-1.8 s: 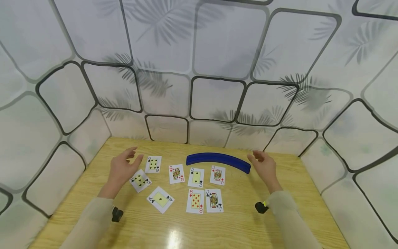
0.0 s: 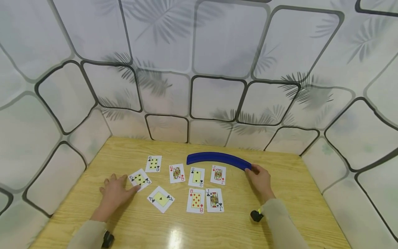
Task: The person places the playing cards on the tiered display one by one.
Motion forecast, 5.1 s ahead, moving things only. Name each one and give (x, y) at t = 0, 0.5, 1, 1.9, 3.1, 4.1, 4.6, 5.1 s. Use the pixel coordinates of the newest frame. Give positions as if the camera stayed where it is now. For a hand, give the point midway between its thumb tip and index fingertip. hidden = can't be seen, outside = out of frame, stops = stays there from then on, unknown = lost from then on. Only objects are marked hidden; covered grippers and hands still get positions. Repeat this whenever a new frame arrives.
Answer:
five of spades playing card: (140, 180) (140, 180) (140, 179) (138, 175) (165, 161) (194, 156) (206, 155) (217, 155)
left hand: (133, 181) (133, 180) (133, 180) (128, 173) (160, 156) (189, 151) (201, 149) (212, 150)

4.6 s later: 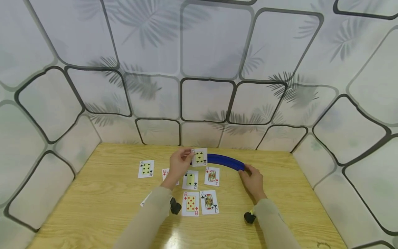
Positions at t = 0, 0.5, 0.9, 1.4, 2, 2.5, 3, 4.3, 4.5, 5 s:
five of spades playing card: (199, 157) (210, 156) (220, 155) (230, 155) (236, 154) (240, 153) (239, 156) stops
left hand: (194, 151) (205, 151) (215, 149) (225, 150) (231, 149) (236, 148) (236, 149) stops

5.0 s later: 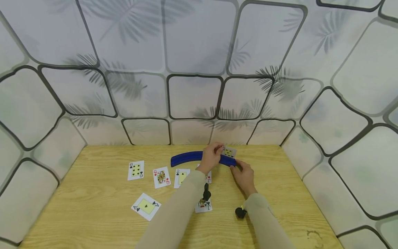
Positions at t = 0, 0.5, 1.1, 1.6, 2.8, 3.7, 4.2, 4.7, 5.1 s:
left hand: (224, 146) (217, 144) (195, 141) (171, 145) (133, 162) (133, 166) stops

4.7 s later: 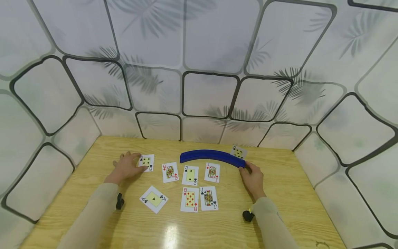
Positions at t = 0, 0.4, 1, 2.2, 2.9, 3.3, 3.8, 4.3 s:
black six playing card: (146, 163) (146, 163) (146, 161) (158, 152) (178, 152) (192, 153) (207, 154) (217, 155)
left hand: (144, 160) (144, 160) (141, 156) (152, 148) (172, 147) (187, 148) (202, 150) (212, 150)

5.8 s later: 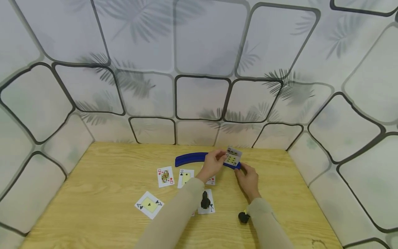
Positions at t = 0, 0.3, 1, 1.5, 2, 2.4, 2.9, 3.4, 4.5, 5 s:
left hand: (227, 155) (227, 155) (228, 155) (228, 156) (227, 157) (223, 155) (210, 152) (189, 154) (158, 175) (159, 176)

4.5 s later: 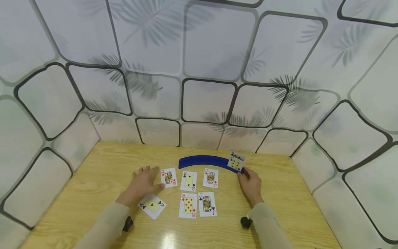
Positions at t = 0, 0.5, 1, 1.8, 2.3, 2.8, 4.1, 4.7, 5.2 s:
red queen playing card: (169, 178) (168, 177) (168, 178) (168, 177) (167, 176) (170, 174) (193, 160) (205, 158) (212, 154)
left hand: (162, 175) (163, 177) (163, 178) (162, 178) (160, 172) (163, 169) (188, 156) (201, 153) (207, 151)

